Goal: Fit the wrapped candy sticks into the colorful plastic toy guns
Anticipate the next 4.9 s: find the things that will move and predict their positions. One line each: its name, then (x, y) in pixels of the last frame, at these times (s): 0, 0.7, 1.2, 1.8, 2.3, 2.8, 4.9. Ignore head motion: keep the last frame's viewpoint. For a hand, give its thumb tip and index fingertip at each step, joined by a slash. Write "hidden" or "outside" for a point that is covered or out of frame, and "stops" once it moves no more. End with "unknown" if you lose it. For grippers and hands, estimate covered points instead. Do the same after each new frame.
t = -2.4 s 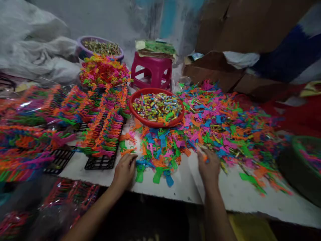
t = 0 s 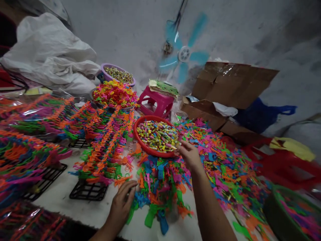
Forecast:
bunch of wrapped candy sticks: hidden (149, 210) (145, 194) (137, 195) (143, 200) (143, 198) hidden
orange plastic toy gun: (184, 212) hidden hidden hidden (187, 206) (159, 228) hidden
green plastic toy gun: hidden hidden hidden (186, 202) (188, 201) (166, 210) (198, 201)
left hand: (136, 189)/(139, 183) (154, 199)/(158, 206) (149, 199)/(149, 189) (147, 200)/(145, 198) (158, 204)/(157, 200) (158, 206)/(153, 210) unknown
right hand: (177, 145)/(176, 139) (156, 208)/(150, 201) (167, 194)/(167, 189) (180, 207)/(181, 198) (190, 213)/(189, 208) (174, 222)/(170, 207) (190, 193)/(189, 194)

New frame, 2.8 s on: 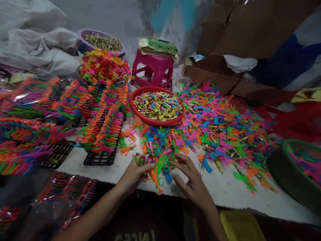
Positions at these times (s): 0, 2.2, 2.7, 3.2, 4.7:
bunch of wrapped candy sticks: (142, 160) hidden (148, 169) (144, 163) (152, 164)
green plastic toy gun: (161, 166) (196, 157) (166, 162) (207, 145) (207, 145)
right hand: (172, 175)/(167, 165) (188, 152)/(188, 153) (170, 156)/(169, 160) unknown

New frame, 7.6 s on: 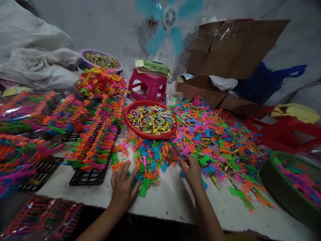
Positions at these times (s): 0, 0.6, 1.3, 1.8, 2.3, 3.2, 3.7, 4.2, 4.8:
bunch of wrapped candy sticks: hidden (155, 120) (159, 169) (143, 182) (146, 174) (148, 175) (145, 185) (142, 187) (133, 181)
left hand: (138, 179)/(138, 169) (144, 177)/(144, 164) (137, 164)/(151, 172) (138, 182)/(143, 182) (141, 183)/(140, 177) (138, 190)/(145, 172) (142, 200)/(147, 192) (146, 193)/(149, 193) (141, 183)/(144, 176)
right hand: (180, 157)/(181, 155) (152, 123)/(155, 119) (151, 166)/(154, 166) (138, 176)/(134, 173) (141, 169)/(139, 168) (145, 166)/(145, 165) (144, 179)/(138, 177) (147, 172)/(143, 172) (159, 181)/(153, 175)

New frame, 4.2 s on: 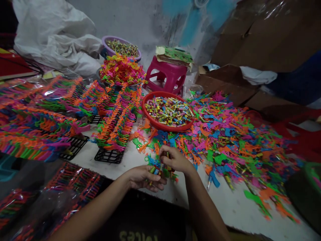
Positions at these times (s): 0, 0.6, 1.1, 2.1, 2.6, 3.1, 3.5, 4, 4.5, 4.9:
bunch of wrapped candy sticks: (157, 172) (148, 166) (155, 162) (154, 162) (158, 163) (155, 163) (142, 151) (156, 162) (150, 160) (152, 162)
left hand: (161, 178)/(164, 179) (156, 168)/(158, 163) (162, 164)/(162, 159) (158, 163)/(159, 159) (165, 172)/(166, 163) (162, 169)/(160, 166) (154, 153)/(152, 150) (164, 173)/(165, 162) (160, 164)/(156, 163) (163, 168)/(158, 169)
right hand: (163, 160)/(159, 159) (174, 169)/(168, 163) (164, 166)/(161, 163) (166, 152)/(165, 156) (174, 144)/(167, 151) (164, 154)/(165, 157) (166, 149)/(160, 152) (171, 144)/(166, 150) (176, 152)/(171, 150) (197, 165)/(196, 164)

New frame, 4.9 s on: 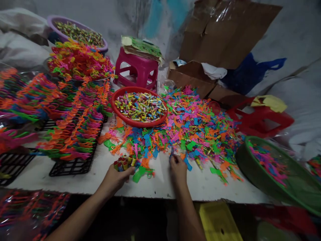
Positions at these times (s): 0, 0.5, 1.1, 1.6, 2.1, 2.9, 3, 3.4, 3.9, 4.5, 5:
bunch of wrapped candy sticks: (124, 163) (129, 170) (123, 168) (129, 179) (126, 172) (121, 164) (121, 166) (125, 170) (126, 169) (125, 172) (126, 174)
blue plastic toy gun: (172, 153) (148, 163) (145, 164) (147, 165) hidden hidden hidden hidden hidden hidden hidden
pink plastic toy gun: hidden hidden hidden hidden hidden hidden hidden (163, 143) (148, 162) (144, 168) (143, 169)
left hand: (136, 167)/(132, 169) (140, 174)/(137, 166) (138, 173)/(136, 174) (135, 183)/(134, 183) unknown
right hand: (171, 156)/(171, 155) (150, 158)/(149, 161) (146, 160)/(146, 162) (145, 166)/(143, 169) (177, 145)/(179, 146) (186, 149)/(191, 146) (186, 149)/(190, 146) (158, 142)/(163, 139) (153, 152)/(153, 158) (146, 157)/(148, 164) (143, 161)/(145, 169)

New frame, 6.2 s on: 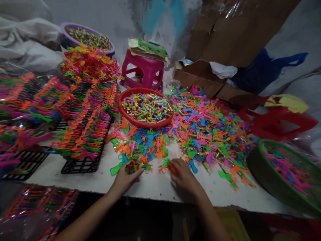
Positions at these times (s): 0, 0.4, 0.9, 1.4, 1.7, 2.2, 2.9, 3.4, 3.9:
bunch of wrapped candy sticks: (132, 167) (134, 170) (131, 173) (129, 175) (130, 175) (131, 171) (132, 182) (134, 181) (137, 181)
orange plastic toy gun: (172, 169) (174, 160) (155, 163) (153, 166) (155, 166) (158, 164) (155, 169) (158, 171) (154, 166)
left hand: (143, 167)/(140, 166) (145, 172)/(143, 167) (142, 175)/(142, 168) (142, 178)/(143, 171) (142, 178)/(143, 172) (145, 174)/(143, 168) (141, 180)/(143, 171) (144, 178)/(145, 171) (144, 181)/(146, 170)
right hand: (173, 173)/(167, 162) (172, 163)/(170, 166) (156, 166)/(152, 170) (154, 171)/(151, 174) (156, 172)/(152, 175) (160, 169)/(156, 173) (149, 176)/(147, 180) (151, 177)/(149, 180) (154, 169)/(153, 174)

